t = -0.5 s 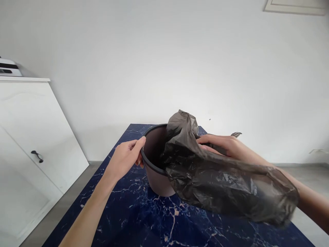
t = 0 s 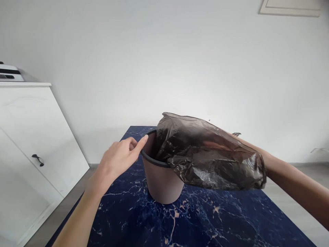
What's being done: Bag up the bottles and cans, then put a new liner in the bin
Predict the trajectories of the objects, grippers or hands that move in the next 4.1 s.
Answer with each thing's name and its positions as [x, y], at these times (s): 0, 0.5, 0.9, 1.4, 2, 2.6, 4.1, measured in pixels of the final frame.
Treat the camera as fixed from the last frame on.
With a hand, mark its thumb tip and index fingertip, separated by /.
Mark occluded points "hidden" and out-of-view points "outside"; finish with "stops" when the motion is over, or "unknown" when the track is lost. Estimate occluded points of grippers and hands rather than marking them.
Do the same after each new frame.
black plastic bin liner: [206, 152] [204, 155] [172, 155] [168, 155] [170, 154] [170, 157] [169, 162]
left hand: [148, 140]/[138, 152] [172, 137]/[184, 136] [135, 165]/[134, 181] [136, 161]/[138, 164] [147, 124]/[144, 130] [149, 135]/[148, 135] [137, 169]/[141, 145]

